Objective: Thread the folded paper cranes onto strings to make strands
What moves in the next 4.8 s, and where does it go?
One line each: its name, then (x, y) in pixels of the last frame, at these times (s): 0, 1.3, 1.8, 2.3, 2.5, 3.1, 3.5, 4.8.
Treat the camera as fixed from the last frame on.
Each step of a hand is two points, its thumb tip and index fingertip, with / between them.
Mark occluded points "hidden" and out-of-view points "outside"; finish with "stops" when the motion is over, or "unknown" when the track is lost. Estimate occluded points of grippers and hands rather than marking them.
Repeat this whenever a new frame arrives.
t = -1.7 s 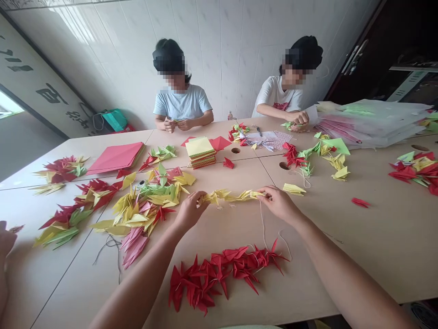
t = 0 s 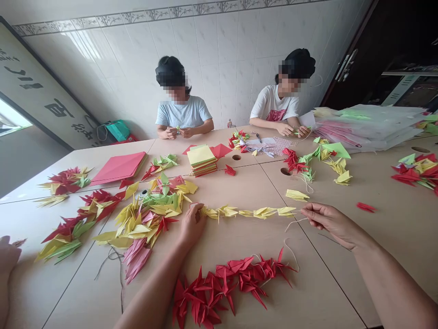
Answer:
strand of yellow paper cranes: (246, 213) (236, 213) (235, 213) (232, 212) (229, 213) (228, 214) (218, 217) (213, 216)
right hand: (302, 210)/(304, 217) (261, 221)/(257, 214) (256, 224)/(250, 210) (246, 219)/(242, 211) (244, 216)/(242, 215) (235, 210)/(235, 215) (224, 214)/(221, 211) (218, 216)/(217, 218)

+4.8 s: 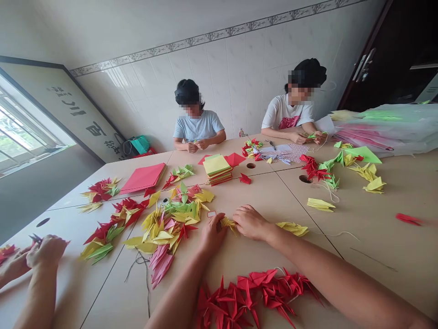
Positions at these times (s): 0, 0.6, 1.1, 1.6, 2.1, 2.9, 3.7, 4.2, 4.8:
strand of yellow paper cranes: (231, 224) (245, 221) (259, 221) (253, 220) (249, 225) (249, 224) (247, 214) stops
left hand: (224, 228)/(225, 216) (225, 227)/(226, 215) (227, 220)/(224, 212) (224, 200)/(220, 196) (229, 199)/(225, 196) (240, 193)/(236, 195) (237, 195)/(237, 196) (242, 198)/(238, 200) (242, 197)/(241, 199)
right hand: (237, 224)/(236, 226) (265, 226)/(259, 211) (295, 235)/(287, 225) (290, 244)/(286, 239) (260, 242)/(251, 239) (238, 193)/(239, 199) (244, 194)/(246, 201) stops

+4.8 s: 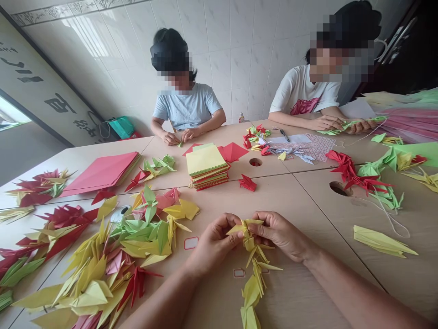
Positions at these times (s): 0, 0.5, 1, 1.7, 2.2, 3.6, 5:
left hand: (245, 230)/(242, 229) (248, 236)/(239, 231) (245, 233)/(242, 224) (250, 238)/(242, 232) (248, 236)/(241, 229) (246, 236)/(236, 228) (241, 228)/(236, 230)
right hand: (248, 225)/(251, 232) (245, 236)/(250, 236) (245, 234)/(249, 234) (247, 228)/(250, 232) (247, 231)/(246, 231) (244, 232)/(241, 225) (245, 233)/(242, 226)

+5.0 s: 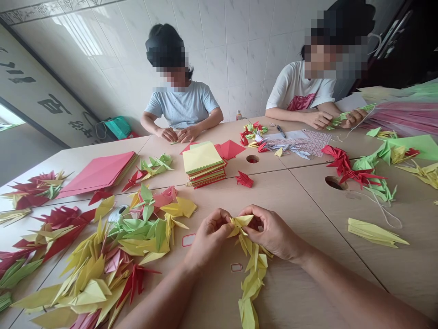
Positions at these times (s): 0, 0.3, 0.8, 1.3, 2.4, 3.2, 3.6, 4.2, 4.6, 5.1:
strand of yellow paper cranes: (255, 266) (255, 266) (257, 271) (261, 276) (263, 273) stops
left hand: (237, 224)/(232, 226) (236, 222)/(234, 224) (236, 227)/(235, 227) (235, 233)/(237, 233) (243, 231)/(235, 230) (241, 225)/(231, 226) (242, 226)/(235, 221) (239, 224)/(235, 223) (239, 225)/(235, 225) (235, 220)/(231, 221)
right hand: (241, 228)/(238, 222) (242, 227)/(238, 220) (249, 233)/(234, 224) (247, 232)/(244, 237) (244, 228)/(244, 233) (246, 231)/(245, 233) (241, 225)/(244, 225) (241, 225)/(248, 231) stops

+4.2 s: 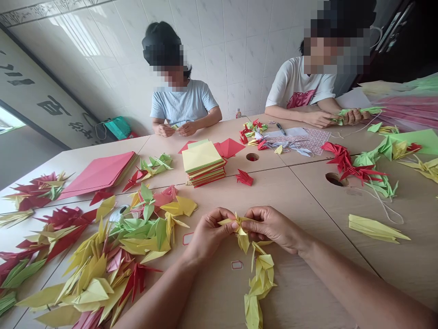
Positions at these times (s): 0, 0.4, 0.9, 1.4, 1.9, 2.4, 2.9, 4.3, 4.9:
strand of yellow paper cranes: (261, 270) (260, 269) (261, 268) (252, 262) (251, 260) (245, 263) (247, 265) (235, 255) (236, 258)
left hand: (238, 222)/(235, 221) (238, 223)/(234, 223) (235, 218)/(231, 219) (238, 221)/(233, 212) (231, 214)/(232, 210) (229, 212)/(230, 208) (228, 212)/(227, 208) (230, 213)/(230, 213) (233, 214)/(227, 217)
right hand: (241, 223)/(248, 229) (240, 223)/(246, 227) (242, 220)/(246, 227) (248, 208)/(247, 212) (244, 214)/(240, 196) (242, 227)/(237, 223) (242, 236)/(243, 238) (241, 224)/(244, 230) (239, 227)/(243, 233)

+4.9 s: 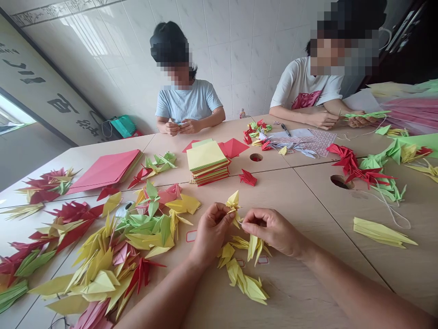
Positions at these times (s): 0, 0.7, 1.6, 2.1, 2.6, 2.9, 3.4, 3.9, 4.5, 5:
left hand: (237, 212)/(231, 215) (232, 211)/(226, 217) (239, 216)/(236, 219) (246, 223)/(238, 225) (244, 221)/(240, 219) (246, 225)/(239, 221) (245, 225)/(238, 222) (246, 224)/(237, 225) (245, 222)/(238, 223) (243, 219)/(240, 219)
right hand: (242, 225)/(246, 232) (240, 231)/(244, 242) (242, 221)/(247, 226) (242, 223)/(250, 228) (242, 220)/(249, 226) (241, 223)/(250, 228) (242, 224)/(250, 229) (242, 224)/(248, 228) stops

